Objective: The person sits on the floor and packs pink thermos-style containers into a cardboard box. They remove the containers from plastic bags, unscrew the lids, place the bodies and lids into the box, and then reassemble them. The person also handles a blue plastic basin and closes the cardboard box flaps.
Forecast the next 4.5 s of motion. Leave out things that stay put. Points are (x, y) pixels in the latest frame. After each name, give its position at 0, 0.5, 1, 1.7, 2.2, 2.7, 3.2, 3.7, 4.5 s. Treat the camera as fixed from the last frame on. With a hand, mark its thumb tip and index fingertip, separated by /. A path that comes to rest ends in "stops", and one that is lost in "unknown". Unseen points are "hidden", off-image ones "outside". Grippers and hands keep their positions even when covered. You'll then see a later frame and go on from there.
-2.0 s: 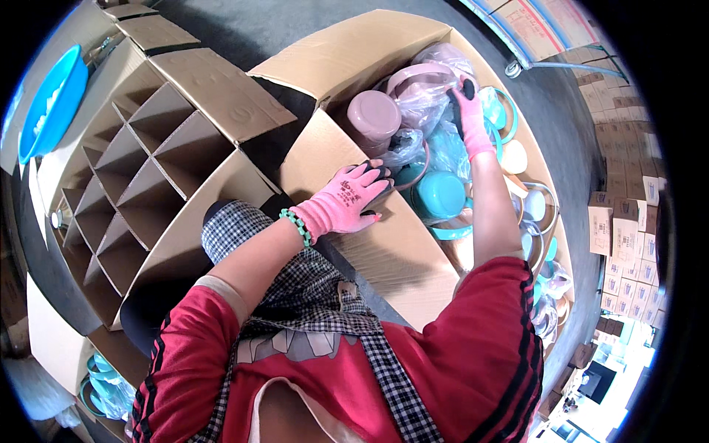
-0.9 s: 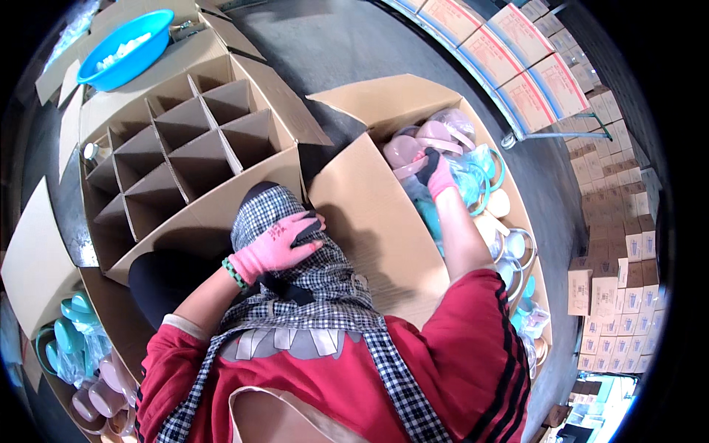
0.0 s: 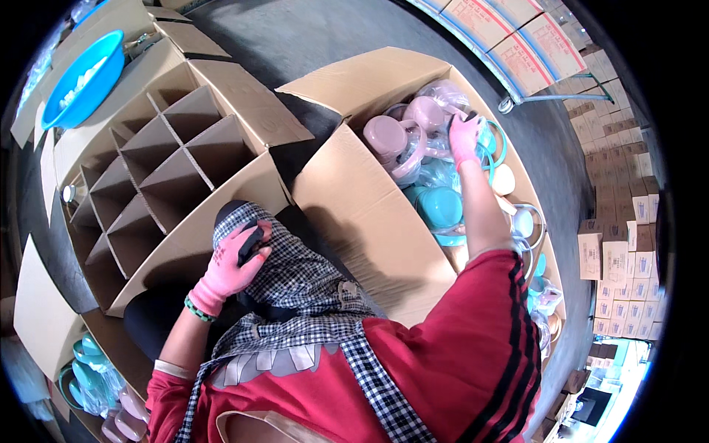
pink thermos body with handle: (445, 99) (450, 99) (470, 110) (347, 112) (133, 310) (240, 220) (216, 242) (280, 236) (164, 189)
clear plastic bag: (446, 94) (450, 95) (462, 106) (309, 130) (155, 338) (157, 296) (156, 295) (153, 279) (183, 303)
left hand: (270, 253)/(272, 234) (385, 205)/(391, 171) (384, 211)/(387, 180) (278, 184)/(194, 65) (159, 340)/(123, 286) (214, 326)/(168, 270) (235, 341)/(175, 294) (237, 336)/(192, 292) (254, 335)/(262, 318)
right hand: (456, 115)/(471, 113) (455, 123)/(459, 107) (469, 122)/(478, 118) unknown

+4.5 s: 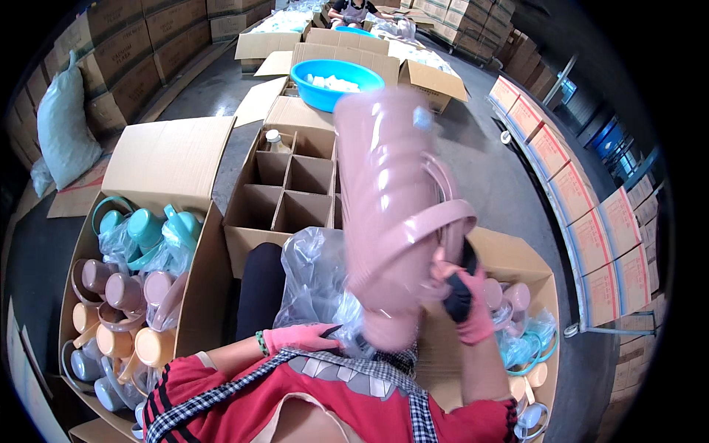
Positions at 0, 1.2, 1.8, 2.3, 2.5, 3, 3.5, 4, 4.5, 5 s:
pink thermos body with handle: (390, 216) (332, 271) (339, 270) (337, 266) (345, 272) stops
clear plastic bag: (316, 282) (334, 331) stops
round pink screw-on thermos base: (382, 107) (339, 210) (345, 207) (344, 206) (354, 206) (376, 158) (356, 140) (298, 167) (264, 182) (264, 178)
left hand: (341, 345)/(349, 341) (332, 202)/(325, 192) (327, 203)/(312, 186) (314, 193)/(298, 179) (338, 204)/(319, 180) (367, 204)/(359, 167) (355, 183)/(332, 151) (284, 188)/(294, 179) (274, 200)/(284, 195) (283, 196)/(283, 195)
right hand: (436, 269)/(439, 244) (388, 212)/(379, 203) (391, 204)/(380, 200) (392, 195)/(378, 197) (398, 194)/(377, 199) (377, 201)/(390, 154) (362, 137)/(357, 137) (321, 114)/(329, 115) (273, 151)/(275, 137) (277, 151)/(283, 137)

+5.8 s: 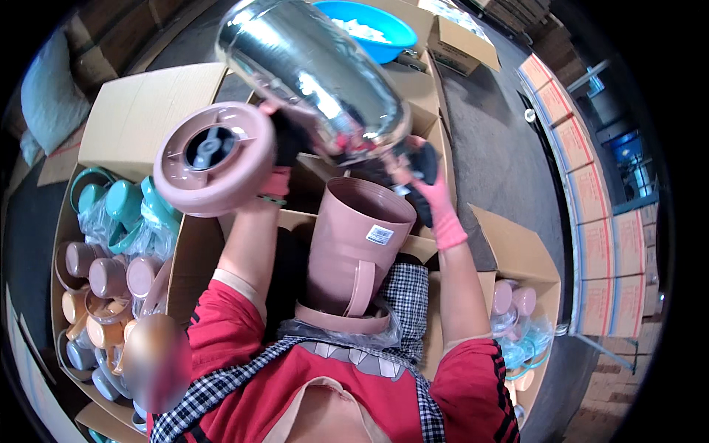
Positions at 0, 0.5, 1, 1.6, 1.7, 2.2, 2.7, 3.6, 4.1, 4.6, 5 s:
pink thermos body with handle: (354, 253) (354, 253) (338, 250) (347, 271) (346, 264) (350, 254) (350, 261) (353, 264) (340, 255) (347, 260) (336, 268)
round pink screw-on thermos base: (215, 157) (274, 167) (248, 208) (256, 217) (280, 141) (358, 183) (365, 193) (362, 197) (341, 191) (348, 195) (339, 201)
silver glass vacuum liner: (316, 80) (383, 154) (345, 195) (351, 221) (359, 219) hidden hidden hidden hidden hidden hidden
left hand: (273, 111)/(289, 109) (305, 152)/(319, 152) (288, 187)/(299, 184) (292, 188)/(315, 175) (275, 141)/(283, 125) (339, 189)/(327, 141) (357, 219)/(337, 177) (329, 170)/(338, 166) (293, 156)/(305, 157) (318, 168)/(324, 164) (312, 173)/(324, 167)
right hand: (400, 173)/(415, 143) (414, 167)/(403, 153) (375, 219)/(365, 177) (353, 237)/(371, 215) (410, 148)/(382, 167) (409, 161)/(381, 162) (409, 164)/(382, 175) (409, 174)/(392, 180) (387, 200)/(390, 187) (381, 179)/(373, 178) (368, 188)/(362, 188)

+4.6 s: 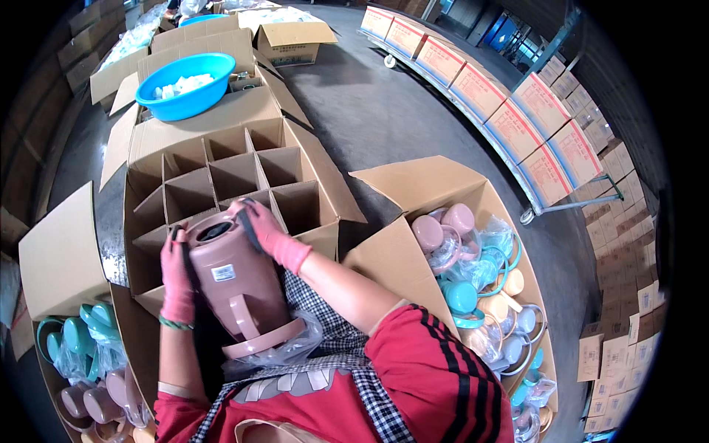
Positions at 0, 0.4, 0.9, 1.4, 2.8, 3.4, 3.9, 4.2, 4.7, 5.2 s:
pink thermos body with handle: (241, 290) (236, 302) (249, 308) (226, 321) (224, 308) (244, 301) (283, 283) (320, 264) (313, 264) (243, 302)
clear plastic bag: (277, 352) (277, 352) (277, 352) (277, 352) (277, 352) (277, 352) (277, 352) (278, 336) (52, 275) (33, 283)
round pink screw-on thermos base: (217, 236) (212, 246) (239, 251) (253, 254) (253, 249) (250, 240) (305, 208) (372, 189) (372, 190) (229, 238)
left hand: (179, 231)/(187, 223) (173, 239)/(185, 226) (192, 248)/(194, 225) (187, 255)/(216, 221) (191, 248)/(217, 218) (191, 235)/(212, 217) (233, 357)/(210, 324) (222, 335)/(218, 325) (31, 312)/(25, 310) (60, 326)/(44, 316)
right hand: (233, 206)/(232, 209) (229, 221)/(227, 223) (250, 205)/(241, 213) (247, 253)/(254, 238) (274, 239)/(267, 233) (288, 330)/(302, 324) (317, 321)/(317, 316) (363, 293)/(361, 295) (353, 303)/(354, 295) (270, 339)/(277, 328)

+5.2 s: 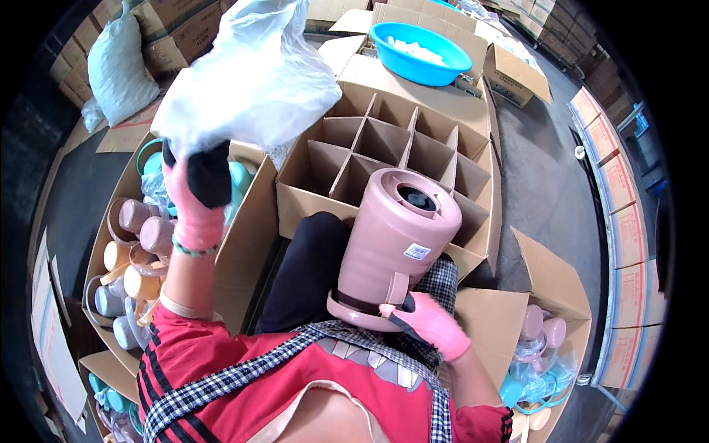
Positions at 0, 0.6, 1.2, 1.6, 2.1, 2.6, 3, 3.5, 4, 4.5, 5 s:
pink thermos body with handle: (388, 260) (395, 280) (395, 280) (395, 280) (395, 280) (395, 280) (422, 251) (430, 254) (418, 244) (482, 313) (612, 356)
clear plastic bag: (255, 83) (412, 102) (408, 149) (404, 182) (443, 139) (409, 224) (411, 208) (515, 267) (452, 281) (448, 338) (592, 321)
round pink screw-on thermos base: (414, 204) (431, 199) (431, 199) (431, 199) (431, 199) (431, 199) (435, 197) hidden hidden hidden hidden
left hand: (214, 146)/(204, 125) (285, 188)/(277, 149) (375, 228)/(374, 191) (297, 126)/(307, 120) (362, 186)/(366, 179) (321, 301)/(336, 295) (332, 323)/(347, 302) (290, 210)/(325, 207) (324, 196)/(344, 186) (455, 320)/(477, 251) (342, 199)/(353, 176)
right hand: (386, 305)/(392, 301) (469, 177)/(468, 163) (417, 218)/(420, 186) (461, 261)/(450, 221) (440, 225)/(439, 218) (427, 323)/(421, 311) (373, 288)/(379, 281) (491, 232)/(504, 210) (423, 300)/(430, 279) (433, 340)/(427, 327) (571, 368)/(574, 359)

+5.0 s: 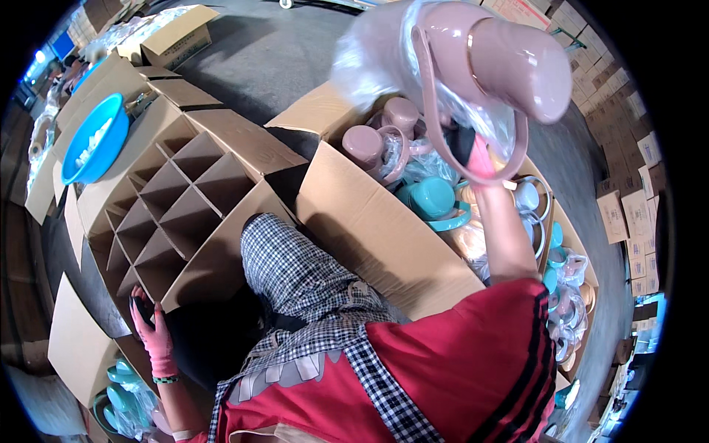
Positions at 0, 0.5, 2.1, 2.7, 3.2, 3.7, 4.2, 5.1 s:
pink thermos body with handle: (465, 61) (456, 103) (412, 101) (412, 101) (412, 101) hidden hidden hidden
clear plastic bag: (404, 72) (432, 109) (385, 138) hidden hidden hidden hidden hidden
cardboard box with dividers: (172, 210) (172, 210) (171, 226) (167, 230) (163, 234) (159, 237) (147, 250) (156, 240)
blue plastic basin: (94, 140) (94, 140) (94, 140) (94, 140) (94, 140) (94, 140) (84, 143) (54, 179)
left hand: (154, 308)/(138, 292) (173, 322)/(161, 306) (236, 336)/(228, 327) (169, 386)/(149, 381) (174, 296)/(154, 290) (229, 278)/(217, 276) (208, 286)/(206, 279) (180, 304)/(173, 295)
right hand: (450, 121)/(443, 111) (448, 126)/(456, 122) (231, 258)/(230, 245) (232, 262)/(218, 238) (238, 265)/(222, 237) (119, 189)/(108, 172) (108, 139)/(100, 122) (194, 291)/(200, 276)

